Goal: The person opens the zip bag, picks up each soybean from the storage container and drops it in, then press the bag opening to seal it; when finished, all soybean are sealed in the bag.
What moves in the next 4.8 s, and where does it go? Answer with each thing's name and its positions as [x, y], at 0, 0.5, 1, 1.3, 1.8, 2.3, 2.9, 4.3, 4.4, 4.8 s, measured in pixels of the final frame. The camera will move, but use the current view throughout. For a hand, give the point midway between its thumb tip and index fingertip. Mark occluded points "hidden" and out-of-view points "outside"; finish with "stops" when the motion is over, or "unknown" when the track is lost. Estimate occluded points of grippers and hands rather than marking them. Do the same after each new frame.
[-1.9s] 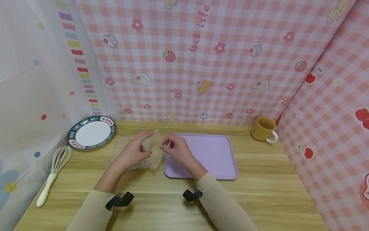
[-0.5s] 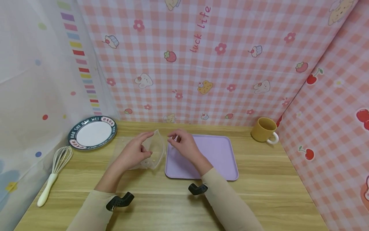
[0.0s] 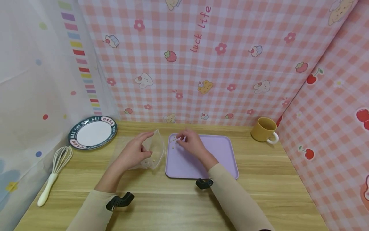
soybean: hidden hidden [175, 143] [175, 143] [173, 141] [161, 143] hidden hidden hidden hidden
right hand: [176, 138] [175, 142] [175, 143] [175, 143] [173, 140] [162, 142] [155, 143] [168, 138] [170, 139] [172, 145]

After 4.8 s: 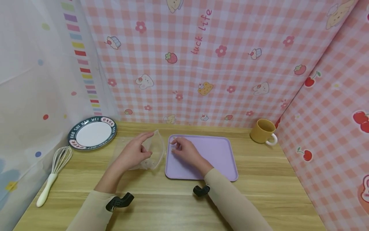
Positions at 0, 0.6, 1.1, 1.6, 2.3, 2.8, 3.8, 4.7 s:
soybean: [173, 149] [173, 149] [172, 149] [171, 146] [155, 144] hidden hidden hidden
right hand: [172, 146] [172, 147] [173, 148] [171, 145] [156, 143] [155, 142] [179, 137] [177, 138]

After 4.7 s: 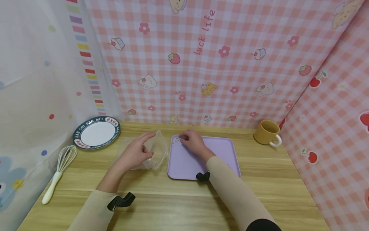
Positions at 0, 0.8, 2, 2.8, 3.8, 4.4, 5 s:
soybean: [180, 139] [181, 140] [157, 148] hidden hidden hidden hidden
right hand: [179, 138] [180, 139] [158, 147] [167, 140] [178, 140] stops

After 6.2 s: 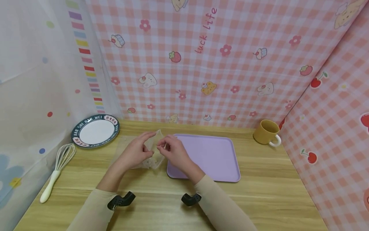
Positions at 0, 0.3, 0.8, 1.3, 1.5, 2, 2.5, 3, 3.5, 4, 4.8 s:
soybean: hidden hidden hidden hidden hidden [175, 142] [175, 141] [175, 141] [173, 142] [165, 144] hidden
right hand: [159, 145] [158, 145] [166, 139] [174, 137] [175, 137] [175, 140] [175, 140] [175, 141] [173, 141] [166, 143] [159, 144]

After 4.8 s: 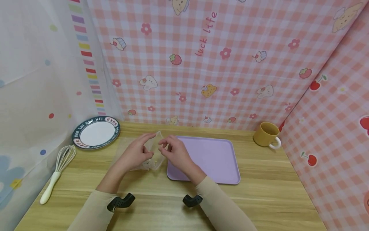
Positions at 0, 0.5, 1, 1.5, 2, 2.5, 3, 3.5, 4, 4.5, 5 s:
soybean: hidden hidden [173, 143] [173, 143] [173, 143] [173, 143] [174, 143] [166, 144] [159, 147] hidden hidden
right hand: [160, 145] [167, 142] [175, 140] [173, 142] [173, 142] [173, 144] [174, 143] [167, 143] [160, 146] [159, 145] [168, 141]

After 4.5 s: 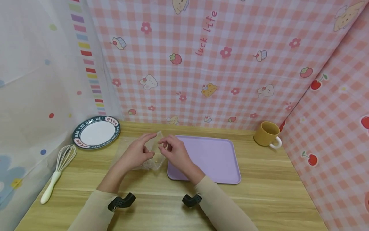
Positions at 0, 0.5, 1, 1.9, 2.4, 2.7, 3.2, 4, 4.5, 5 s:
soybean: hidden hidden [177, 138] [177, 138] [177, 139] [177, 141] [173, 143] [165, 148] hidden hidden
right hand: [159, 144] [168, 141] [179, 138] [176, 138] [176, 140] [177, 140] [174, 143] [164, 147] [163, 146] [167, 136]

